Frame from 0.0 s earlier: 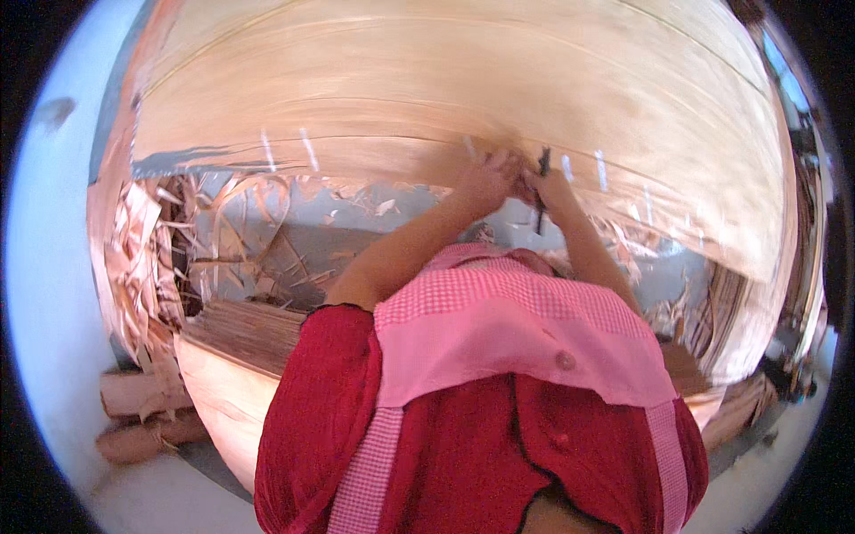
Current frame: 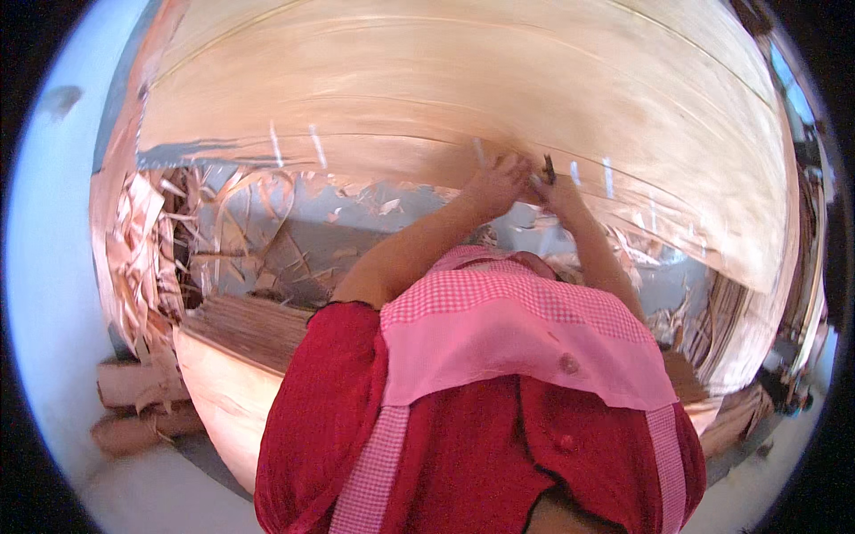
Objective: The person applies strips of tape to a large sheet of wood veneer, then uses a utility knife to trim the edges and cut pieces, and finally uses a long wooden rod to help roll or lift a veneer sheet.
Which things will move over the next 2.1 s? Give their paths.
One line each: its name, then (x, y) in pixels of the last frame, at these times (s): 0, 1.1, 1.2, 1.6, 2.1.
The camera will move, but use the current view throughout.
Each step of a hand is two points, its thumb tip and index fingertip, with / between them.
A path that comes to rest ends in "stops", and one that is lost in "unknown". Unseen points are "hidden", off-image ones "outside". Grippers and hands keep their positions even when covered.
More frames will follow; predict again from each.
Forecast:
black utility knife: (549, 174) (395, 158) (392, 157) (395, 161) (329, 155)
white tape strip: hidden (368, 142) (376, 170) (377, 158) (312, 147)
left hand: (513, 189)/(529, 170) (344, 159)/(348, 132) (348, 162)/(354, 136) (308, 172)/(296, 143) (297, 176)/(286, 138)
right hand: (532, 179)/(538, 191) (376, 143)/(378, 153) (371, 141)/(376, 151) (372, 154)/(377, 160) (310, 148)/(316, 154)

